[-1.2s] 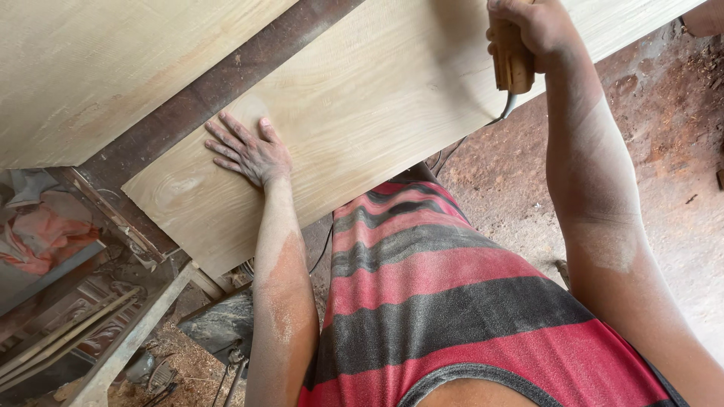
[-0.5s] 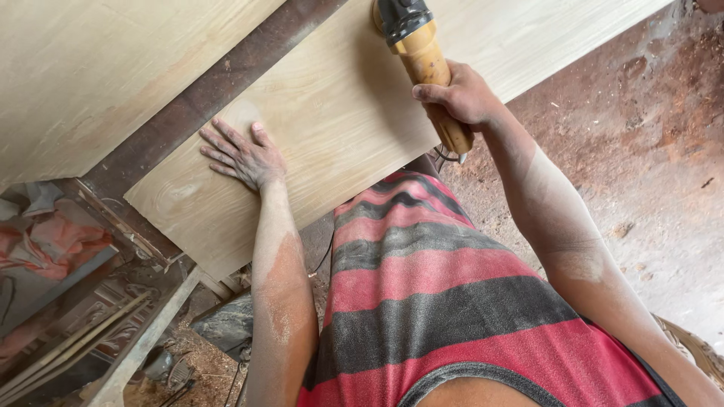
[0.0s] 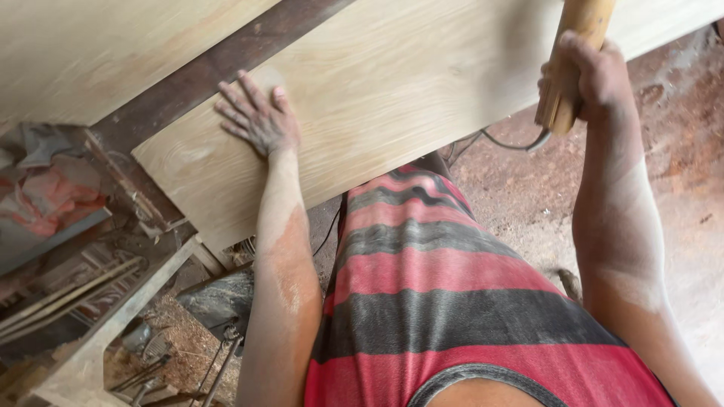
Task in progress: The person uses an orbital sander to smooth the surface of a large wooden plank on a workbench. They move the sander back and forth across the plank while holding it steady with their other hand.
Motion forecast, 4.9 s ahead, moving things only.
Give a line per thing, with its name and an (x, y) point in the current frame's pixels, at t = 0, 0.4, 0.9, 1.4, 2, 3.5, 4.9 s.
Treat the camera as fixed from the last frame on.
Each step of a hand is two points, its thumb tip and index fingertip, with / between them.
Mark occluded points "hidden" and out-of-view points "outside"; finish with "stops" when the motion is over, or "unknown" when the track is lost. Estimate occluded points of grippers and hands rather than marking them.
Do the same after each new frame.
yellow and black corded sander: (578, 36) (413, 106) (451, 92) (307, 147) (439, 83) (415, 56) (534, 21)
left hand: (275, 86)/(237, 73) (289, 83)/(252, 66) (193, 121)/(151, 119) (184, 125)/(144, 122) (238, 89)/(202, 70) (242, 60)/(214, 43) (239, 58)/(211, 43)
right hand: (562, 39)/(556, 42) (406, 130)/(411, 121) (439, 111)/(442, 112) (311, 176)/(320, 158) (428, 97)/(434, 95) (403, 75)/(408, 74) (522, 4)/(515, 20)

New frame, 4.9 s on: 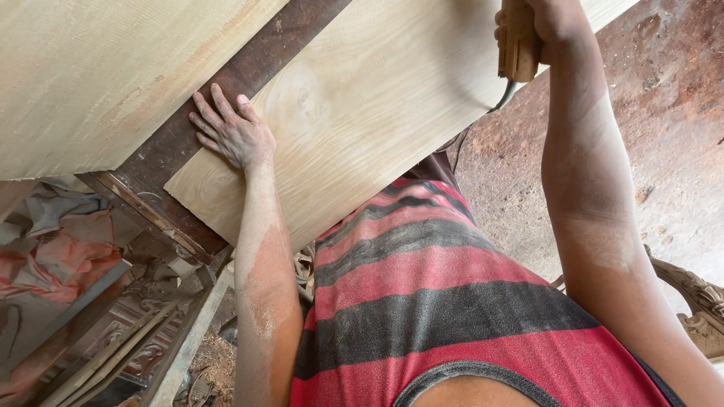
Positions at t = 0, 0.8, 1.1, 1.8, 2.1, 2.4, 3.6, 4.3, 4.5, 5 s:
yellow and black corded sander: (519, 11) (504, 44) (510, 71) (485, 109) (524, 110) (458, 144) (436, 153) (391, 175) (442, 145) (423, 158)
left hand: (241, 96)/(213, 86) (240, 94)/(212, 84) (240, 95)/(212, 84) (293, 141)/(254, 122) (320, 141)/(283, 118) (334, 120)/(297, 100) (257, 173)/(222, 171) (231, 199)/(196, 210) (234, 203)/(200, 216) (241, 182)/(204, 196)
right hand: outside/(500, 13) (491, 53)/(489, 60) (497, 84)/(495, 88) (475, 131)/(476, 125) (509, 128)/(510, 119) (455, 176)/(460, 158) (436, 178)/(438, 162) (401, 203)/(398, 180) (440, 170)/(442, 158) (425, 186)/(427, 164)

